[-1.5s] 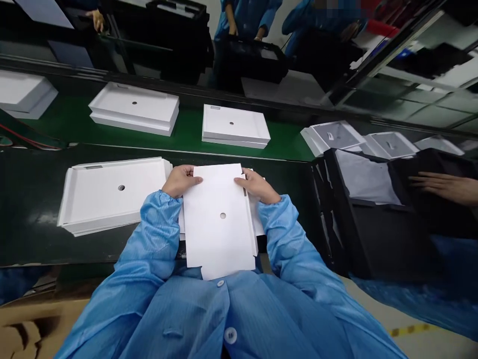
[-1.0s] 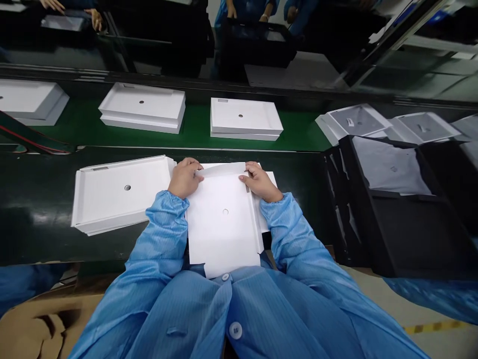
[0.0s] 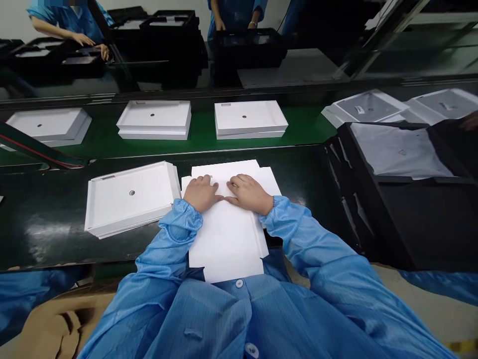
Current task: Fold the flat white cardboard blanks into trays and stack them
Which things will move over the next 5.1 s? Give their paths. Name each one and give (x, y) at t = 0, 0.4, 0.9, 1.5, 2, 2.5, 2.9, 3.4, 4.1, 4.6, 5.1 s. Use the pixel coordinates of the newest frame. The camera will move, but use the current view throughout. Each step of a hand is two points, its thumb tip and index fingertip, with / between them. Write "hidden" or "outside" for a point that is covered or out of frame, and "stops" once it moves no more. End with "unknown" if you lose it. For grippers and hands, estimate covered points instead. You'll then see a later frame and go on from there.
left hand: (221, 197)/(216, 187) (220, 196)/(217, 190) (214, 189)/(217, 190) (218, 179)/(216, 175) (214, 182)/(215, 176) (213, 181)/(216, 177) (214, 181)/(216, 178) (213, 181)/(216, 177) (215, 181)/(218, 178) (215, 182)/(218, 178) (214, 179)/(215, 180)
right hand: (226, 199)/(227, 186) (225, 195)/(224, 186) (227, 187)/(227, 188) (223, 184)/(222, 175) (223, 182)/(225, 175) (224, 183)/(226, 175) (225, 184)/(225, 178) (224, 183)/(221, 175) (226, 184)/(222, 175) (226, 183)/(221, 177) (226, 182)/(227, 182)

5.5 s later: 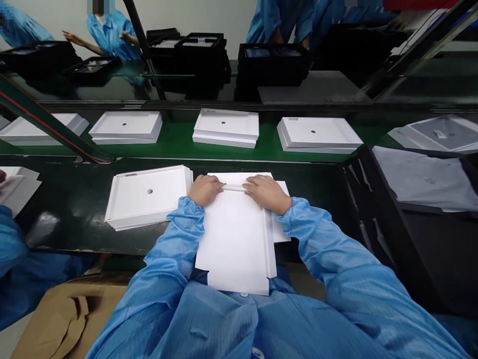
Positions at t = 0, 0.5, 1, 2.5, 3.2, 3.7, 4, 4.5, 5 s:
white cardboard tray blank with round hole: (236, 225) (234, 226) (235, 232) (235, 227) (242, 223) (255, 218) (247, 216) (245, 216) (245, 223)
left hand: (222, 188)/(223, 185) (219, 191)/(223, 184) (220, 196)/(221, 185) (219, 190)/(221, 189) (211, 194)/(209, 182) (211, 214)/(210, 201) (209, 194)/(210, 188) (213, 191)/(214, 188) (214, 201)/(220, 194)
right hand: (245, 192)/(244, 187) (246, 192)/(244, 187) (248, 194)/(244, 191) (252, 192)/(252, 192) (266, 189)/(263, 190) (306, 209)/(300, 208) (296, 216)/(293, 215) (279, 193)/(273, 187) (278, 200)/(280, 198)

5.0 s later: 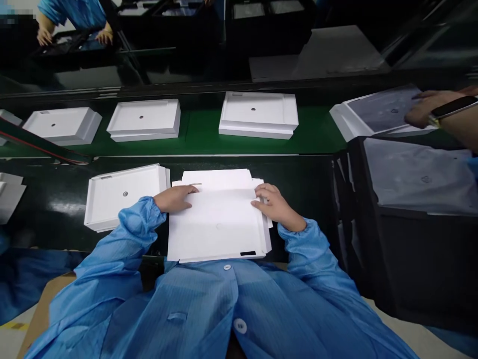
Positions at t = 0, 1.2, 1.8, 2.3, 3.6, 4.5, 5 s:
white cardboard tray blank with round hole: (219, 225) (224, 230) stops
left hand: (189, 204)/(197, 195) (217, 228)/(215, 210) (217, 215)/(219, 211) (216, 207)/(219, 205) (223, 210)/(226, 201) (219, 206)/(220, 205) (221, 208)/(223, 203)
right hand: (254, 202)/(256, 199) (238, 228)/(240, 209) (242, 212)/(236, 210) (239, 206)/(235, 206) (231, 208)/(228, 196) (242, 206)/(238, 198) (240, 209)/(239, 201)

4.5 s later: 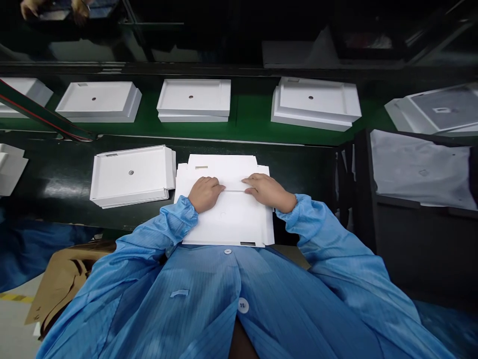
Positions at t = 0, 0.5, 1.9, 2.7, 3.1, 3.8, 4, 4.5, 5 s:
left hand: (222, 189)/(223, 189) (224, 192)/(226, 187) (226, 192)/(226, 180) (225, 192)/(226, 184) (226, 194)/(226, 185) (223, 194)/(222, 188) (222, 194)/(221, 187) (204, 194)/(203, 184) (204, 195)/(204, 189)
right hand: (244, 190)/(240, 183) (242, 193)/(241, 186) (244, 194)/(244, 181) (244, 192)/(243, 187) (234, 198)/(233, 185) (227, 194)/(229, 191) (227, 194)/(229, 190) (210, 197)/(212, 187) (206, 194)/(209, 192)

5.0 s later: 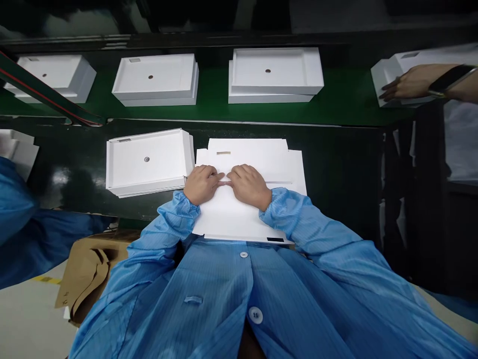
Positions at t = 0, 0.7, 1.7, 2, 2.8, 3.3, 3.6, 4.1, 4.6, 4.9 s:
white cardboard tray blank with round hole: (246, 207) (247, 206) (240, 199) (235, 203) (236, 200) (239, 201) (255, 201) (254, 187) (233, 194) (233, 189)
left hand: (225, 182)/(223, 176) (219, 186)/(222, 175) (207, 173)/(212, 171) (205, 174)/(211, 172) (204, 174)/(210, 172) (205, 175)/(211, 171) (200, 181)/(194, 161) (210, 150)/(209, 133) (223, 154)/(224, 129) (215, 147)/(214, 131)
right hand: (228, 181)/(229, 179) (229, 182)/(226, 183) (266, 173)/(265, 175) (269, 180)/(267, 179) (271, 177)/(268, 179) (275, 176)/(271, 180) (299, 182)/(296, 183) (297, 210)/(296, 208) (264, 164)/(267, 152) (262, 153)/(261, 144)

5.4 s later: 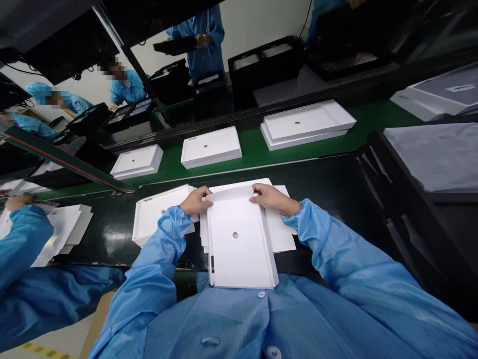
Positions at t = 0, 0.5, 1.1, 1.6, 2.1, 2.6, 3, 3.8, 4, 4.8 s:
white cardboard tray blank with round hole: (235, 235) (239, 245) (240, 246) (240, 246) (239, 242) stops
left hand: (214, 203)/(210, 198) (227, 226)/(225, 212) (233, 220)/(232, 209) (231, 212)/(230, 213) (227, 205)/(231, 202) (228, 207)/(227, 198) (227, 206)/(227, 201) (221, 207)/(222, 204) (217, 208)/(221, 205) (213, 204)/(214, 198)
right hand: (250, 200)/(249, 197) (247, 227)/(250, 215) (237, 220)/(240, 209) (235, 214)/(241, 212) (235, 206)/(239, 204) (236, 207)/(235, 200) (236, 204)/(238, 202) (244, 202)/(244, 202) (243, 201)/(242, 203) (251, 199)/(250, 196)

